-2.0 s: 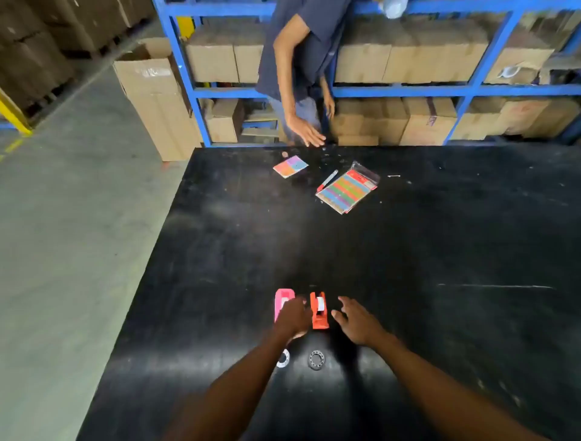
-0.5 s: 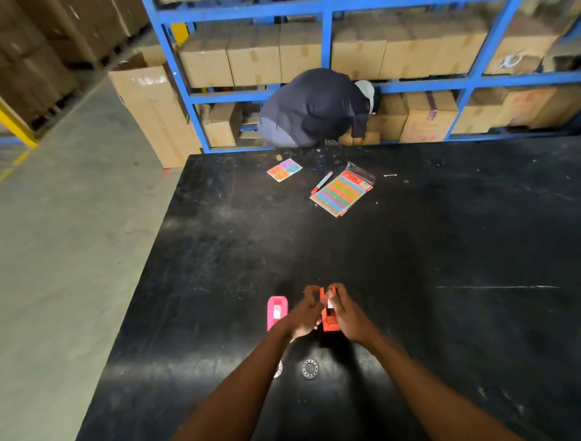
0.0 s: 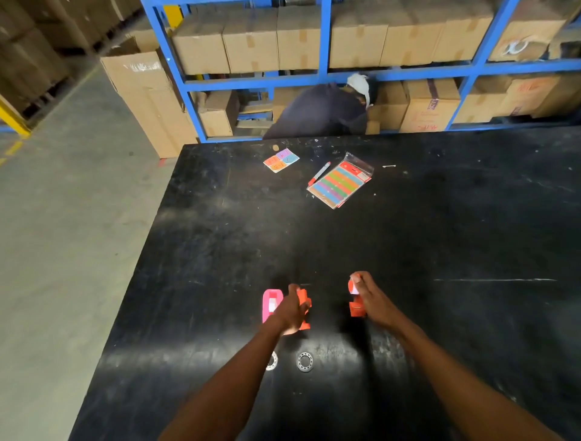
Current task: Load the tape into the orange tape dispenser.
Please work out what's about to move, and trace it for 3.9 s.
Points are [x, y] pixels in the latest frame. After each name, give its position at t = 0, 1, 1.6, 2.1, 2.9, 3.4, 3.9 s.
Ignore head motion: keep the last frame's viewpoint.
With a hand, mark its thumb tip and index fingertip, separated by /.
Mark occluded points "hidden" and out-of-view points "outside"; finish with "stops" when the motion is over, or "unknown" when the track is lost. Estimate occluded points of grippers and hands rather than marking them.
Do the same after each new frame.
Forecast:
orange tape dispenser body: [357, 300] [362, 315] [375, 320] [377, 331] [350, 349] [350, 352] [358, 327]
small clear tape roll: [353, 286] [357, 300] [341, 307] [343, 353] stops
small clear tape roll: [305, 361] [305, 361] [305, 361] [305, 361] [316, 356] [336, 333] [352, 310]
left hand: [308, 303]/[302, 292] [323, 293]/[311, 285] [347, 314]/[337, 303] [346, 360]/[341, 348] [325, 366]/[316, 343] [347, 351]/[336, 343] [308, 315]/[304, 305]
right hand: [354, 276]/[350, 283] [361, 288]/[349, 287] [375, 294]/[365, 290] [377, 308]/[366, 303] [347, 329]/[338, 320] [343, 329]/[333, 320] [361, 307]/[348, 299]

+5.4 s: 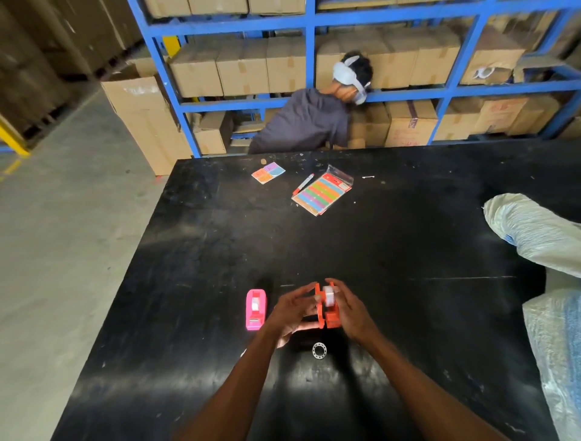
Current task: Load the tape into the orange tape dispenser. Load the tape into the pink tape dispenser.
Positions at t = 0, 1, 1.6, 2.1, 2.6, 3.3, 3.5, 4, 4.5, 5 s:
orange tape dispenser body: [331, 308] [296, 310] [274, 312] [271, 314] [264, 303] [281, 308] [288, 310] [295, 312] [296, 311] [297, 307]
orange tape dispenser side cover: [320, 306] [282, 313] [258, 314] [254, 316] [248, 307] [269, 306] [276, 308] [286, 307] stops
small clear tape roll: [328, 296] [289, 300] [269, 302] [264, 303] [257, 296] [276, 296] [284, 300] [292, 301] stops
left hand: [325, 299]/[321, 287] [287, 302]/[297, 300] [267, 300]/[275, 294] [262, 302]/[269, 295] [256, 294]/[264, 290] [271, 297]/[273, 288] [283, 306]/[286, 304] [287, 306]/[288, 303] [288, 306]/[288, 303] [249, 301]/[245, 277]
right hand: [334, 289]/[326, 282] [302, 289]/[295, 275] [271, 303]/[271, 289] [272, 285]/[267, 288] [263, 325]/[263, 325] [294, 297]/[289, 290] [294, 303]/[283, 303] [295, 303]/[288, 300] [299, 305]/[293, 295] [266, 299]/[265, 295]

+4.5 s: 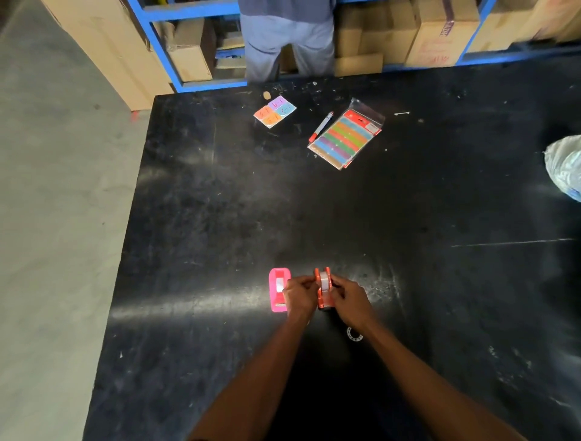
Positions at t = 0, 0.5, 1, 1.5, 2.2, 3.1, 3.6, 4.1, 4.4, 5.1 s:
small clear tape roll: [281, 342] [281, 342] [281, 342] [281, 342] [281, 342] [281, 342] [267, 320] [276, 319] [274, 323] [278, 315]
small clear tape roll: [280, 285] [280, 285] [281, 284] [284, 286] [277, 304] [294, 326] [302, 338] stops
small pink tape spool: hidden hidden hidden [281, 287] [266, 311] [235, 327] [252, 323] [266, 324] [266, 327] [270, 319]
left hand: [317, 286]/[317, 282] [275, 287]/[268, 260] [281, 315]/[273, 267] [278, 315]/[266, 261] [268, 321]/[266, 311] [240, 330]/[239, 325] [254, 329]/[254, 320] [265, 334]/[265, 325] [267, 335]/[266, 325] [268, 320]/[272, 315]
right hand: [333, 288]/[324, 275] [294, 285]/[291, 278] [278, 295]/[281, 277] [284, 293]/[282, 282] [273, 322]/[276, 320] [278, 366]/[283, 330] [263, 338]/[264, 317] [277, 338]/[273, 322] [271, 344]/[268, 333] [272, 334]/[275, 329]

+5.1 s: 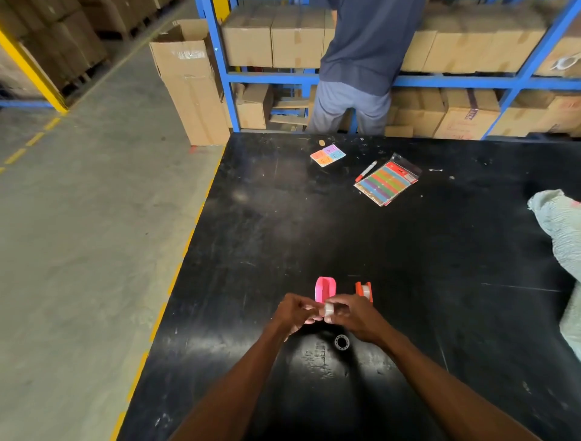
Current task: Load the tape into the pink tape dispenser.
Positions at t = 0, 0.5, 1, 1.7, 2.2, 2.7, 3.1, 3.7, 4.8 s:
small clear tape roll: [390, 346] [390, 346] [390, 346] [390, 346] [390, 346] [390, 346] [390, 346] [390, 346] [295, 294]
small clear tape roll: [329, 310] [328, 294] stops
small clear tape roll: [341, 342] [341, 342] [341, 342] [341, 342] [341, 342] [341, 342] [342, 341] [344, 339] [271, 297]
small pink tape spool: [322, 310] [323, 294] hidden hidden hidden hidden hidden hidden hidden
left hand: [318, 314]/[321, 311] [320, 302]/[321, 297] [321, 299]/[320, 276] [319, 300]/[318, 277] [319, 301]/[317, 277] [316, 302]/[317, 278] [323, 303]/[318, 274] [350, 360]/[354, 344] [273, 302]/[273, 288]
right hand: [327, 319]/[329, 317] [327, 303]/[325, 290] [322, 293]/[323, 282] [325, 290]/[325, 284] [328, 279]/[328, 282] [328, 315]/[330, 321] [332, 335]/[329, 326] [393, 357]/[390, 336] [296, 297]/[295, 282]

